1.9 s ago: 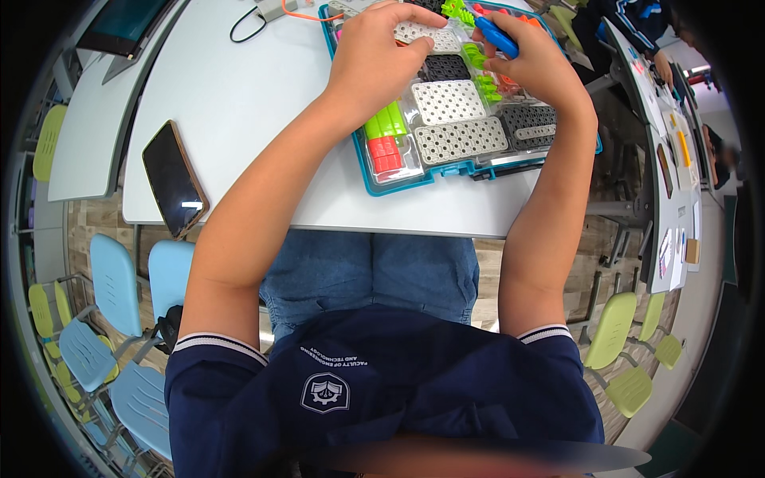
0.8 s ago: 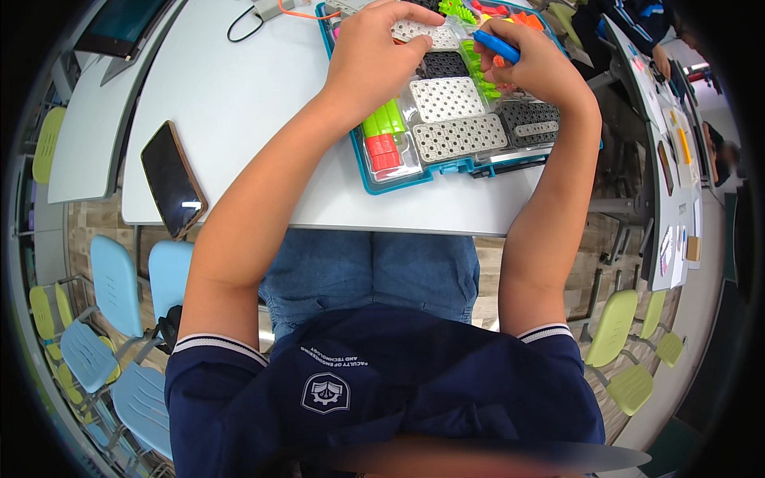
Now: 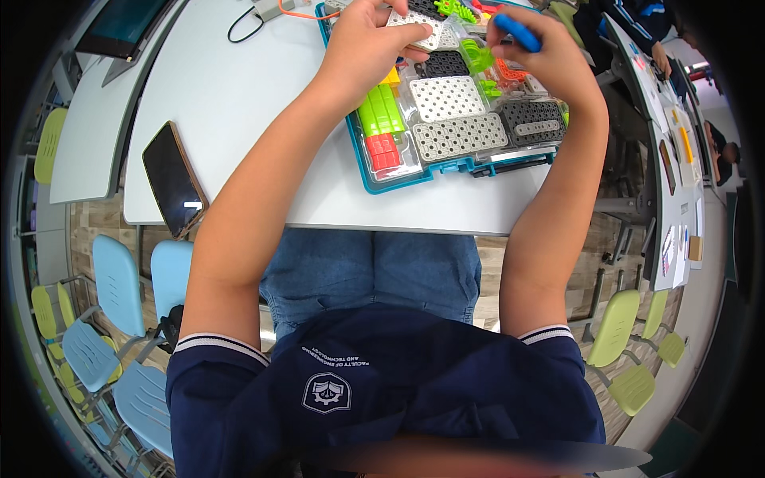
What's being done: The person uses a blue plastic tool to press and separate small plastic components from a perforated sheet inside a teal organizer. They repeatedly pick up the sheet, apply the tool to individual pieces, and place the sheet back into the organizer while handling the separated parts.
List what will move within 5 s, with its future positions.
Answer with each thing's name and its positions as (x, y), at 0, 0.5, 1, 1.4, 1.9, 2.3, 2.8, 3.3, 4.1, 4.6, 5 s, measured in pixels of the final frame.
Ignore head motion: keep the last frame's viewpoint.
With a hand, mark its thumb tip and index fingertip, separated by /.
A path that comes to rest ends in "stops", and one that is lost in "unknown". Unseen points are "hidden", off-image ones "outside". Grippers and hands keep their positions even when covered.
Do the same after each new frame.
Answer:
blue plastic pliers tool: (516, 31) (532, 10) (523, 4) (515, 5) (508, 5) stops
white and black perforated plate assembly with green parts: (426, 18) (444, 24) (441, 23) (439, 28) stops
left hand: (414, 29)/(407, 10) (440, 41)/(441, 15) (444, 40)/(438, 8) (445, 37)/(440, 11) (442, 35)/(432, 10) (443, 22)/(438, 11) (439, 22)/(432, 11) stops
right hand: (495, 43)/(490, 29) outside outside outside (449, 0)/outside (444, 2)/outside (446, 3)/outside (445, 2)/outside (448, 2)/outside stops

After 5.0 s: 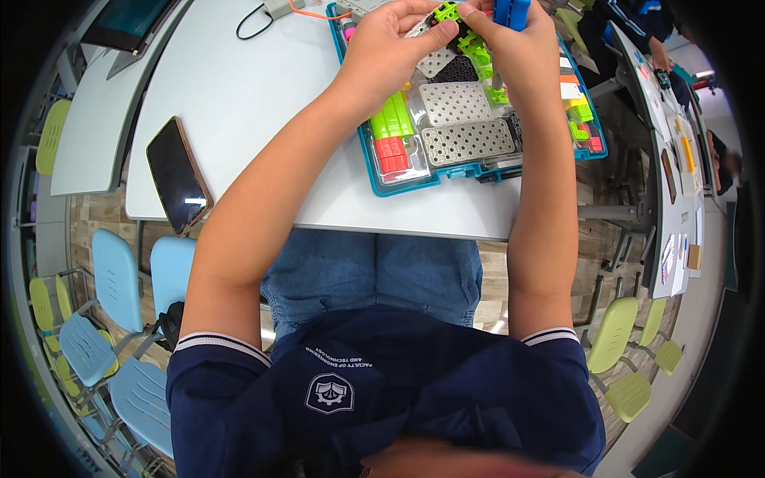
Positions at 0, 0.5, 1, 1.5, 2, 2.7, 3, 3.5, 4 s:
blue plastic pliers tool: (512, 13) (511, 13) (509, 13) (499, 19) (508, 16) (497, 28) (500, 26) (506, 14) (503, 13)
right hand: (460, 9)/(474, 5) (459, 9)/(474, 4) (458, 11)/(472, 5) (451, 28)/(451, 2) (453, 15)/(469, 5) (460, 28)/(470, 29) (462, 30)/(472, 28) (459, 13)/(466, 11) (460, 12)/(464, 14)

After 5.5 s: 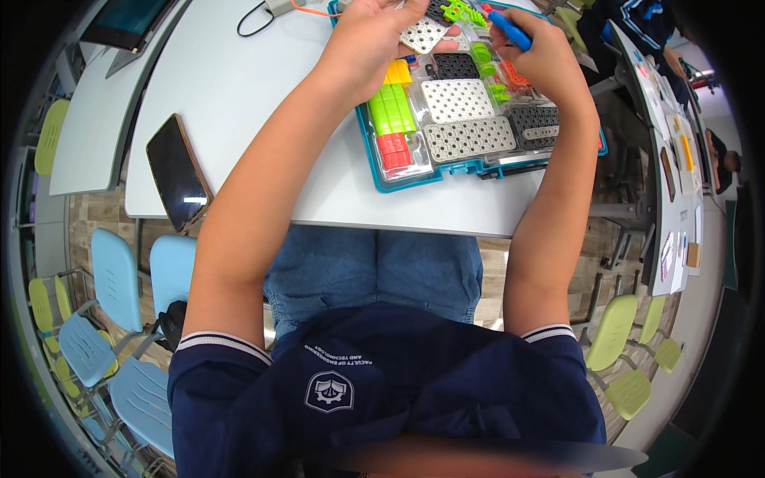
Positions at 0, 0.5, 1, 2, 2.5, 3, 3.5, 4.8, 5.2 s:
blue plastic pliers tool: (509, 30) (516, 17) (482, 7) (538, 21) (533, 26) (539, 26) (543, 30) (524, 24) (519, 26)
white and black perforated plate assembly with green parts: (433, 20) (434, 20) (419, 7) (428, 26) (428, 36) (428, 41) (430, 46) (443, 59) (432, 38)
left hand: (425, 2)/(436, 1) (443, 27)/(441, 4) (431, 7)/outside outside/(439, 13) (423, 2)/(442, 28) (425, 9)/(442, 35) (430, 13)/(445, 41) (457, 20)/(462, 44) (434, 1)/(458, 20)
right hand: (503, 45)/(500, 25) (512, 27)/(514, 10) (493, 19)/(487, 4) (483, 11)/(501, 5) (474, 22)/(485, 8) (476, 25)/(491, 7) (479, 36)/(499, 21) (468, 18)/(474, 14) (463, 22)/(459, 8)

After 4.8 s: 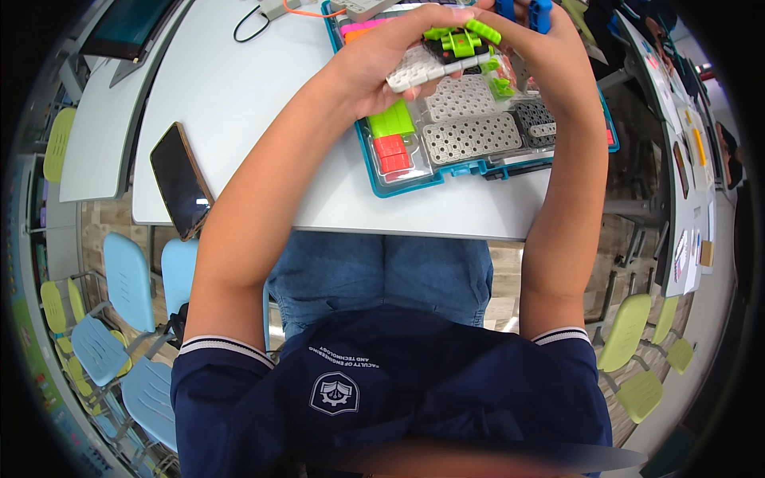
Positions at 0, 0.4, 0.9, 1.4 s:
white and black perforated plate assembly with green parts: (441, 55) (429, 33) (437, 29) (441, 29)
left hand: (452, 13)/(462, 38) outside/(455, 13) outside/(457, 11) outside/(465, 0)
right hand: (464, 10)/(471, 6) (459, 14)/(454, 0) outside (472, 7)/outside

